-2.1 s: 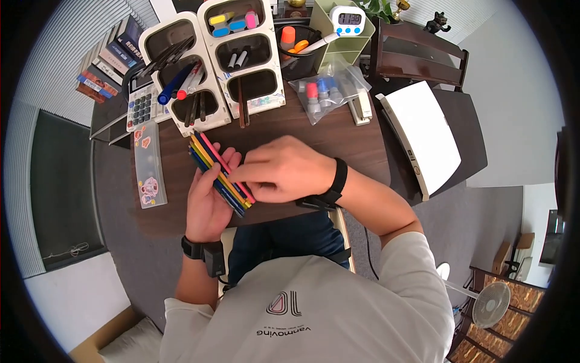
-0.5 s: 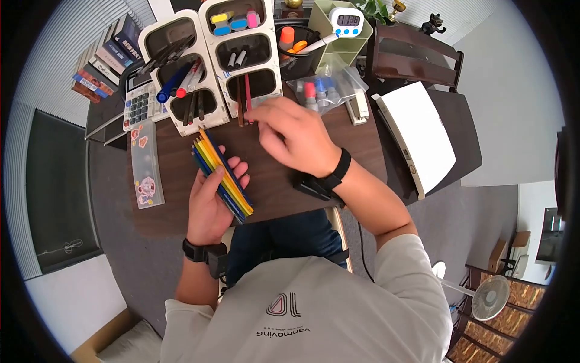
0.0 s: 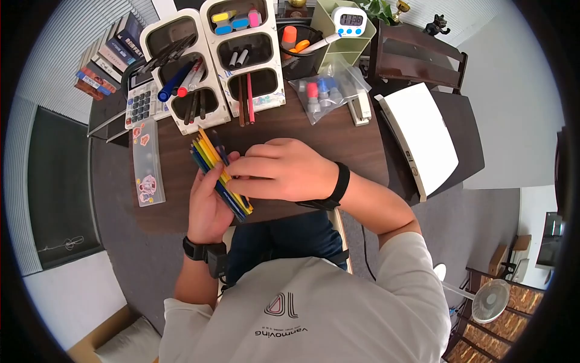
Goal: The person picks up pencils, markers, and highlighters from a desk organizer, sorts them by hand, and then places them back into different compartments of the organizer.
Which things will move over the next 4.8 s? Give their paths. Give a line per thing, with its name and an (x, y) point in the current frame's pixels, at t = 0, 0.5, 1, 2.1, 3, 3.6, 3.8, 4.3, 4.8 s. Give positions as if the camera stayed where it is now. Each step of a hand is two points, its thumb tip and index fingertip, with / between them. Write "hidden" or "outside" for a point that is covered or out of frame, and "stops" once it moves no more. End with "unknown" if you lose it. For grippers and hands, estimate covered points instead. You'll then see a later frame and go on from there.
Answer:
navy colored pencil: (224, 158) (264, 110) (254, 107) stops
orange colored pencil: (217, 159) (228, 160) (227, 165) (259, 97) stops
golden yellow colored pencil: (222, 174) (229, 169) (225, 171) (230, 169) (286, 126) (261, 97) stops
light yellow colored pencil: (220, 177) (226, 172) (223, 174) (226, 173) (226, 169) (226, 169) (225, 172) (254, 166) (268, 95)
blue colored pencil: (217, 185) (220, 179) (220, 181) (223, 181) (221, 178) (223, 179) (222, 180) (221, 179) (227, 177)
right hand: (257, 184)/(242, 184) (271, 113)/(263, 100) (263, 151)/(248, 136) (269, 117)/(259, 99) (283, 141)/(282, 131) (275, 114)/(265, 94) (274, 139)/(259, 127) (264, 186)/(257, 175) (279, 111)/(270, 96)

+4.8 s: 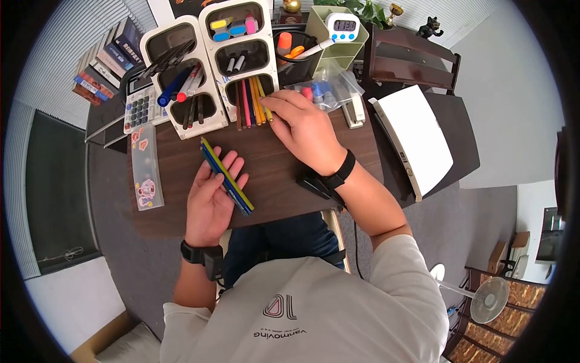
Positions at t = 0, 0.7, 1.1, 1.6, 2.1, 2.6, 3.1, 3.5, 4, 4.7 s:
olive green colored pencil: (228, 175) (227, 177) (274, 101) (268, 98) stops
blue colored pencil: (225, 181) (217, 173) (223, 179) (221, 177) (262, 134) (238, 106) stops
dark green colored pencil: (227, 179) (221, 176) (221, 179) (218, 179) (219, 180) (216, 180) (216, 183) (247, 107) hidden hidden
left hand: (219, 174)/(220, 149) (214, 172)/(215, 147) (209, 171)/(220, 148) (212, 172)/(215, 147) (202, 165)/(218, 146) (197, 167)/(215, 146) (195, 166)/(215, 149) (206, 133)/(236, 115) (210, 130)/(238, 111) (213, 137)/(238, 121)
right hand: (275, 115)/(266, 101) (249, 192)/(234, 188) (284, 112)/(278, 99) (263, 166)/(243, 161) (269, 151)/(264, 138) (241, 144)/(231, 133) (245, 205)/(227, 206) (262, 120)/(257, 97) (256, 123)/(257, 100) (257, 121)/(260, 91)

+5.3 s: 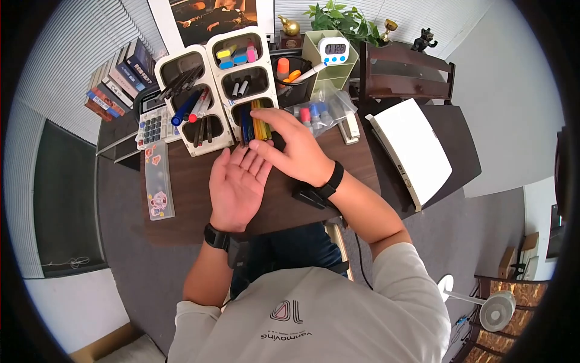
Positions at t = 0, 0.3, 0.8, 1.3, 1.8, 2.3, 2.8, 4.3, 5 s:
bunch of dark pencils: (180, 83) (180, 83) (172, 91) (182, 103) (187, 188) (216, 179) (221, 174) (224, 182) (226, 182)
left hand: (224, 149)/(254, 137) (227, 168)/(246, 155) (212, 187)/(227, 172) (199, 185)/(224, 173) (196, 184)/(199, 184) (228, 190)/(220, 185) (235, 200)/(229, 190) (169, 90)/(164, 84) (209, 216)/(206, 212)
right hand: (256, 144)/(258, 115) (252, 85)/(239, 57) (180, 108)/(156, 81) (191, 132)/(168, 114) (202, 217)/(193, 177) (210, 194)/(208, 183) (213, 186)/(214, 184) (215, 187)/(215, 189) (215, 183)/(217, 190)

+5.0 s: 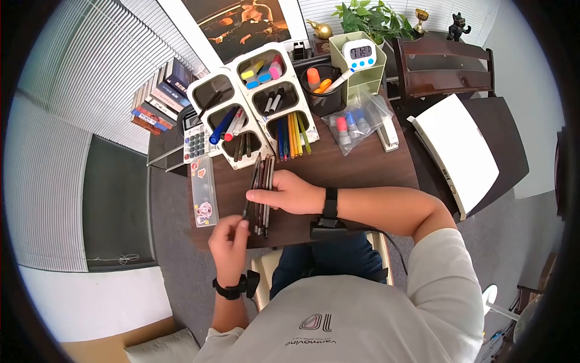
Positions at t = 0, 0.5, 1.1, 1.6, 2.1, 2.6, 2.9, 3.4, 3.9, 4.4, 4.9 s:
left hand: (248, 225)/(246, 221) (179, 145)/(170, 141) (206, 151)/(191, 145) (225, 222)/(225, 222) (190, 142)/(182, 139) (209, 147)/(198, 145) (253, 223)/(253, 221) (161, 188)/(152, 183) (195, 127)/(186, 120) (231, 189)/(230, 190) (250, 223)/(248, 219)

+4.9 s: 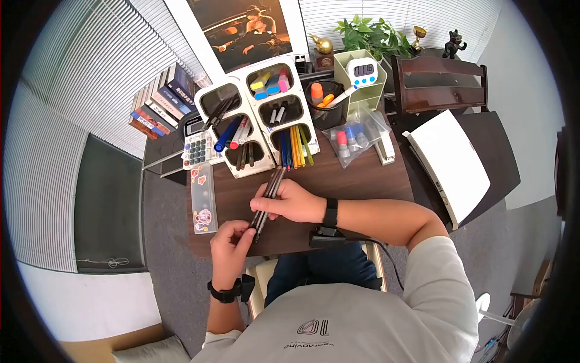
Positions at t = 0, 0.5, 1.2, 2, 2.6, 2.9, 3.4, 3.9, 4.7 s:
bunch of dark pencils: (266, 204) (269, 208) (270, 204) (267, 206) (269, 205) (268, 206) (268, 206) (265, 206) (222, 120)
left hand: (251, 231)/(249, 226) (181, 183)/(170, 180) (240, 197)/(236, 200) (183, 216)/(177, 212) (209, 135)/(202, 130) (217, 124)/(209, 114) (221, 152)/(205, 130) (227, 161)/(214, 144) (163, 204)/(153, 200)

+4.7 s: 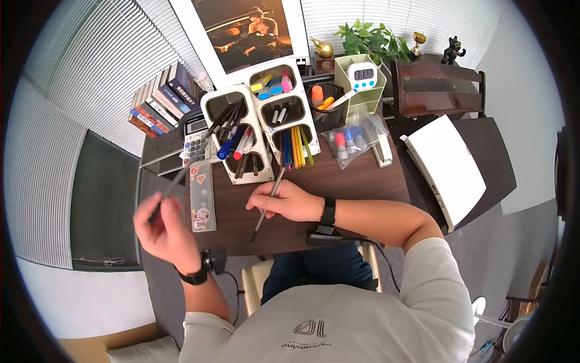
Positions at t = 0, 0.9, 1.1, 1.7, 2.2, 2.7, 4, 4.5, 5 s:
gray pencil: (267, 204) (267, 204) (269, 198) (215, 128) hidden hidden hidden hidden hidden
bunch of colored markers: (236, 142) (236, 142) (236, 142) (236, 142) (236, 142) (247, 142) (275, 198) (268, 211) (207, 216)
left hand: (165, 200)/(155, 195) (245, 231)/(247, 230) (246, 231)/(244, 227) (205, 142)/(199, 128) (229, 128)/(220, 102) (247, 161)/(225, 143) (257, 219)/(254, 204) (279, 218)/(266, 199) (234, 210)/(232, 207)
right hand: (253, 200)/(248, 208) (253, 202)/(249, 208) (253, 202)/(249, 208) (257, 194)/(251, 211) (258, 194)/(253, 211) (257, 195)/(252, 212) (259, 205)/(257, 198) (258, 226)/(251, 207) (255, 201)/(244, 180)

